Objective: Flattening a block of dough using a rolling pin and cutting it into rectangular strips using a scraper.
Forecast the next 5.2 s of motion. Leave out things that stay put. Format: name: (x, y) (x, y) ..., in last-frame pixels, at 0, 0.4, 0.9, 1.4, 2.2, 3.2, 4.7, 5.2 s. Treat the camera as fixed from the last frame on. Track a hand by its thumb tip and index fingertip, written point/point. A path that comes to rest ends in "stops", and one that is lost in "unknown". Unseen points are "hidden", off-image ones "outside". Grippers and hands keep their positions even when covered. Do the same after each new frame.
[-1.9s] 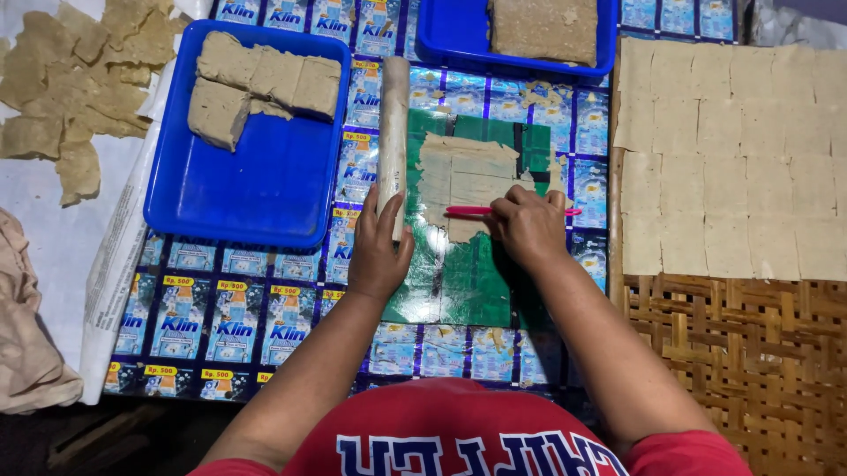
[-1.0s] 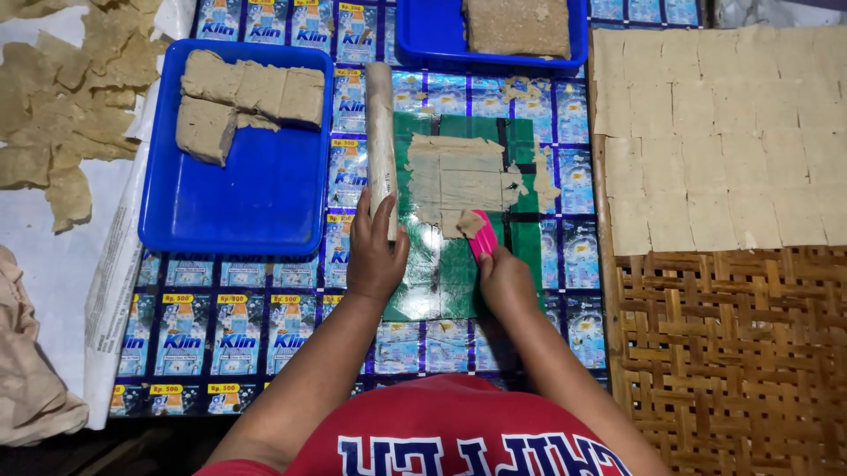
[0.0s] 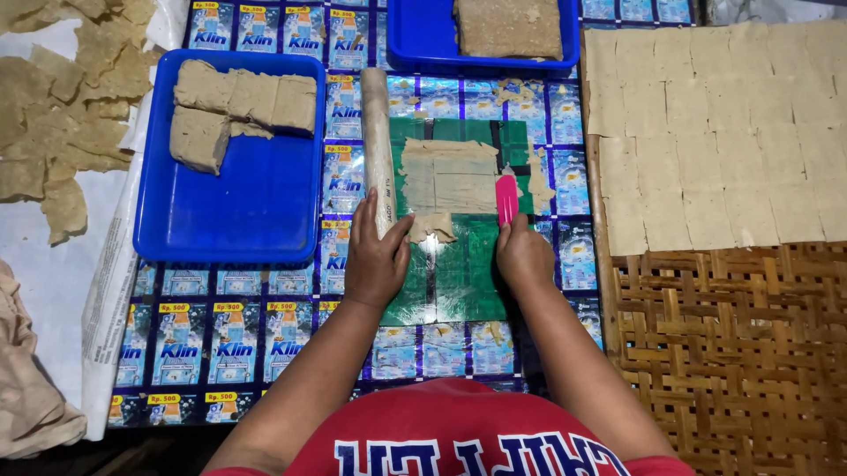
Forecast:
pink plastic scraper: (511, 225) (528, 202) (551, 233) (527, 213) (538, 213) (552, 231) (552, 231) (558, 221)
thin rectangular dough strip: (464, 193) (464, 193) (464, 193) (464, 187) (444, 181) (831, 330) outside hidden
left hand: (405, 240)/(411, 218) (404, 238)/(409, 215) (400, 231)/(393, 201) (487, 229)/(460, 181) (434, 163)/(437, 157) (653, 325)/(650, 274) (655, 327)/(660, 279) (594, 286)/(602, 259)
right hand: (505, 225)/(516, 228) (521, 201)/(530, 207) (546, 236)/(537, 216) (513, 213)/(504, 202) (507, 212)/(498, 203) outside/(845, 327) outside (612, 230)/(607, 210)

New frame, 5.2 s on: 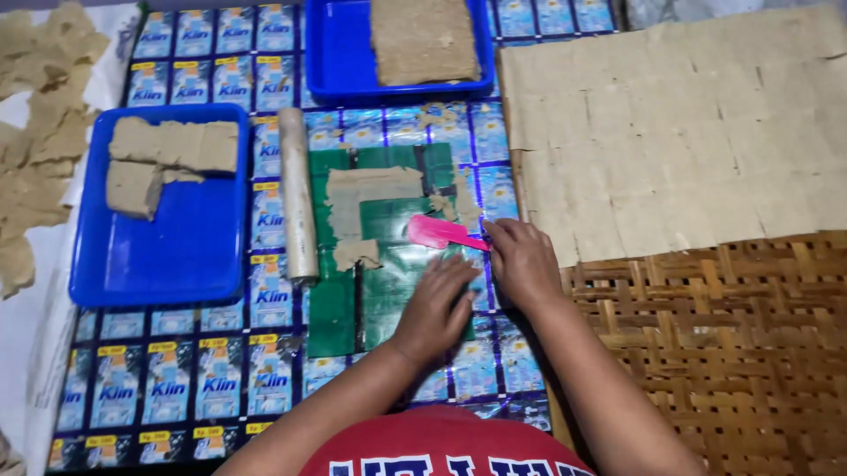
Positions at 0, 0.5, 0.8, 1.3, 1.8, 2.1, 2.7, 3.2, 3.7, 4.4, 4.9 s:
pink plastic scraper: (457, 237) (434, 266) (409, 222) (371, 217) (416, 224) (468, 270) (402, 207) (223, 239) (162, 192) (162, 194) (352, 185)
ragged dough trimmings: (363, 188) (363, 188) (376, 187) (373, 186) (389, 182) (390, 180) (391, 186) (390, 175) stops
beige dough block: (132, 189) (132, 189) (132, 189) (132, 189) (132, 189) (132, 189) (132, 189) (132, 189) (153, 173) (242, 143) (426, 162)
left hand: (471, 298)/(478, 271) (337, 278)/(335, 252) (335, 278)/(333, 250) (335, 282)/(333, 251) (334, 283)/(332, 250) (333, 284)/(332, 251) (328, 288)/(319, 252) (181, 274)/(156, 251) (181, 277)/(188, 268) (184, 280)/(193, 267) (228, 263)/(226, 236)
right hand: (493, 242)/(485, 224) (444, 271)/(428, 258) (411, 231)/(403, 219) (377, 229)/(371, 210) (421, 230)/(419, 215) (464, 284)/(474, 258) (422, 235)/(425, 203) (256, 239)/(260, 234) (203, 199)/(205, 202) (262, 201)/(260, 199) (388, 187)/(384, 188)

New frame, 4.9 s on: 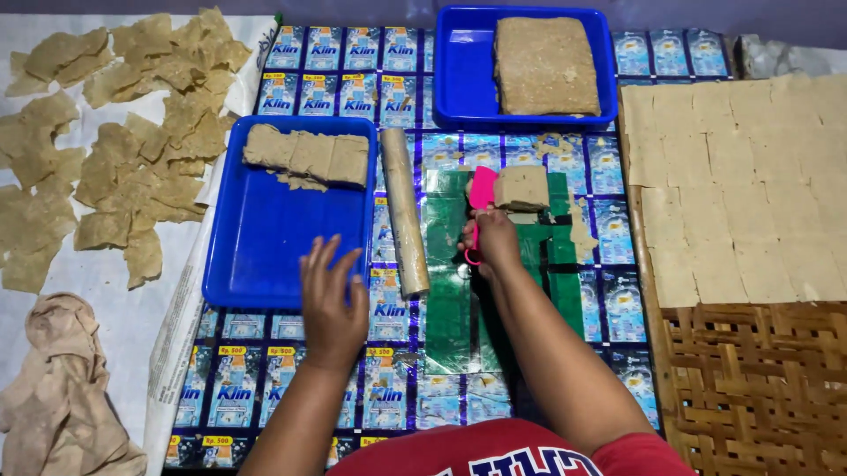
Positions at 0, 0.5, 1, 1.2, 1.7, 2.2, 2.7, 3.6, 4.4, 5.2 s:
pale rolling pin: (404, 212) (405, 202) (412, 205) (421, 202) (492, 183) (511, 186) (507, 196) (503, 206) stops
pink plastic scraper: (478, 209) (600, 244) (620, 230) stops
beige dough block: (521, 188) (521, 188) (523, 188) (521, 182) (532, 183) (522, 175) (518, 179) (510, 183) (507, 184) (504, 196)
left hand: (354, 277)/(356, 251) (428, 257)/(400, 213) (424, 265)/(384, 223) (427, 270)/(391, 226) (456, 231)/(454, 185) (482, 172)/(472, 171) (462, 172)/(457, 176) (461, 187)/(455, 162) (464, 198)/(457, 170) (458, 175)/(451, 144)
right hand: (481, 210)/(475, 211) (585, 288)/(586, 265) (496, 195)/(505, 156) (484, 206)/(497, 163) (608, 128)/(595, 125) (557, 153)/(560, 160) (554, 165)/(558, 173) (550, 186)/(559, 155) (546, 197)/(561, 167) (546, 171)/(562, 138)

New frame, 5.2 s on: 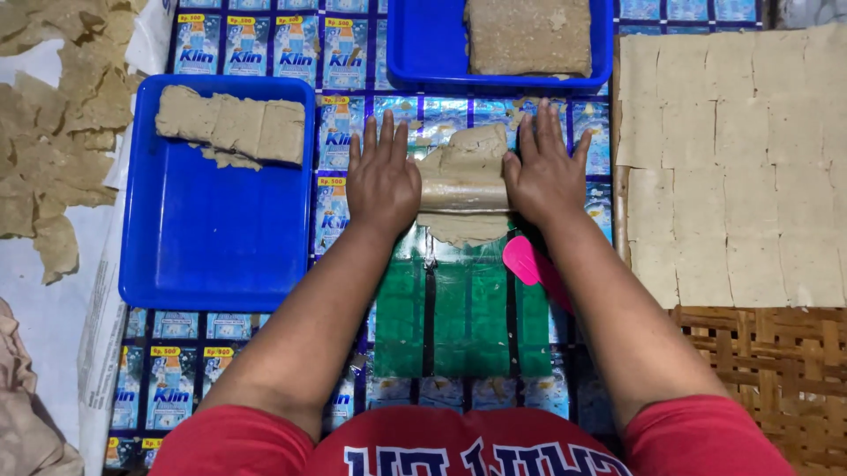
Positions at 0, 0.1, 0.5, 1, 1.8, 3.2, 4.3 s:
pale rolling pin: (462, 196) (461, 205) (476, 193) (474, 198) (454, 233) (456, 217) (462, 205)
pink plastic scraper: (539, 275) (539, 275) (547, 284) (466, 339) stops
left hand: (408, 161)/(401, 124) (413, 182)/(408, 145) (414, 164)/(409, 139) (412, 176)/(410, 144) (412, 237)/(409, 206) (415, 196)/(409, 168) (415, 165)/(409, 136)
right hand: (509, 155)/(530, 115) (511, 177)/(525, 139) (530, 302)/(555, 272) (533, 161)/(546, 129) (488, 219)/(514, 179) (491, 187)/(515, 151) (495, 152)/(520, 113)

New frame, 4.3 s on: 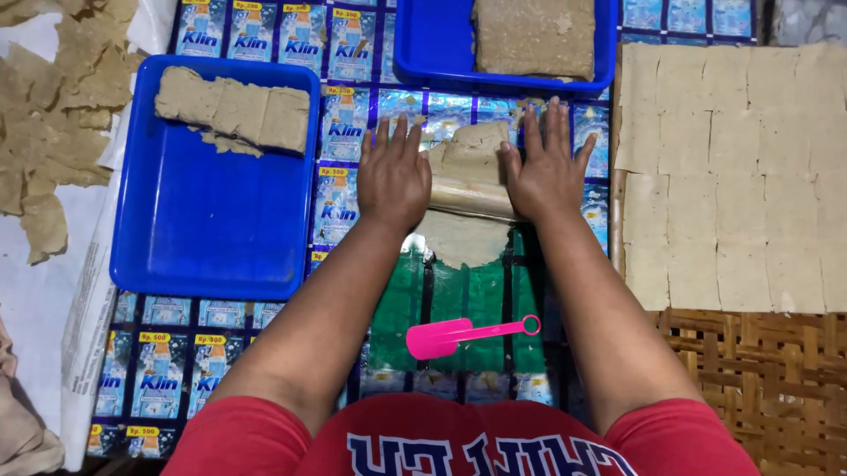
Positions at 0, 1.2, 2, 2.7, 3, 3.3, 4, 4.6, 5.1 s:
pale rolling pin: (468, 198) (461, 248) (470, 221) (440, 234) (368, 200) (380, 198) stops
pink plastic scraper: (466, 335) (466, 335) (466, 335) (472, 344) (491, 330) (487, 336) (518, 291) (520, 270) (521, 229)
left hand: (423, 155)/(417, 124) (421, 266)/(417, 226) (435, 213)/(430, 173) (409, 288)/(385, 260) (385, 269)/(359, 237) (401, 282)/(395, 252) stops
right hand: (505, 146)/(532, 106) (499, 247)/(530, 206) (509, 190)/(528, 148) (472, 365)/(473, 340) (496, 354)/(495, 330) (485, 333)/(498, 327) (512, 294)/(528, 295) (512, 273)/(527, 274) (515, 230)/(529, 231)

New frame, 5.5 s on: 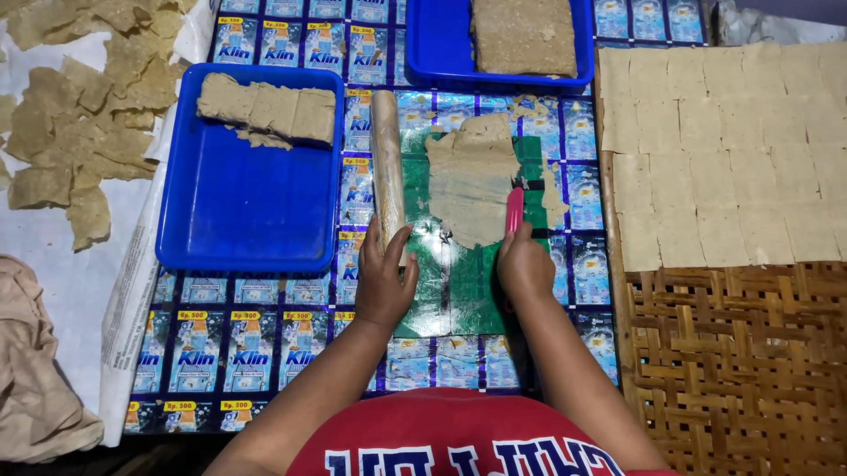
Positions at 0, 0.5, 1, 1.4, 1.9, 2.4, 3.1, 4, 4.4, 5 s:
pink plastic scraper: (515, 230) (462, 247) (458, 229) (457, 221) (555, 236) (568, 188) (514, 178) (561, 227) (513, 228) (533, 275)
right hand: (508, 234)/(520, 235) (457, 253)/(469, 253) (453, 233)/(466, 232) (454, 226)/(466, 226) (556, 245)/(545, 228) (550, 195)/(556, 194) (505, 184)/(502, 184) (548, 231)/(548, 230) (494, 235)/(502, 231) (526, 267)/(535, 277)

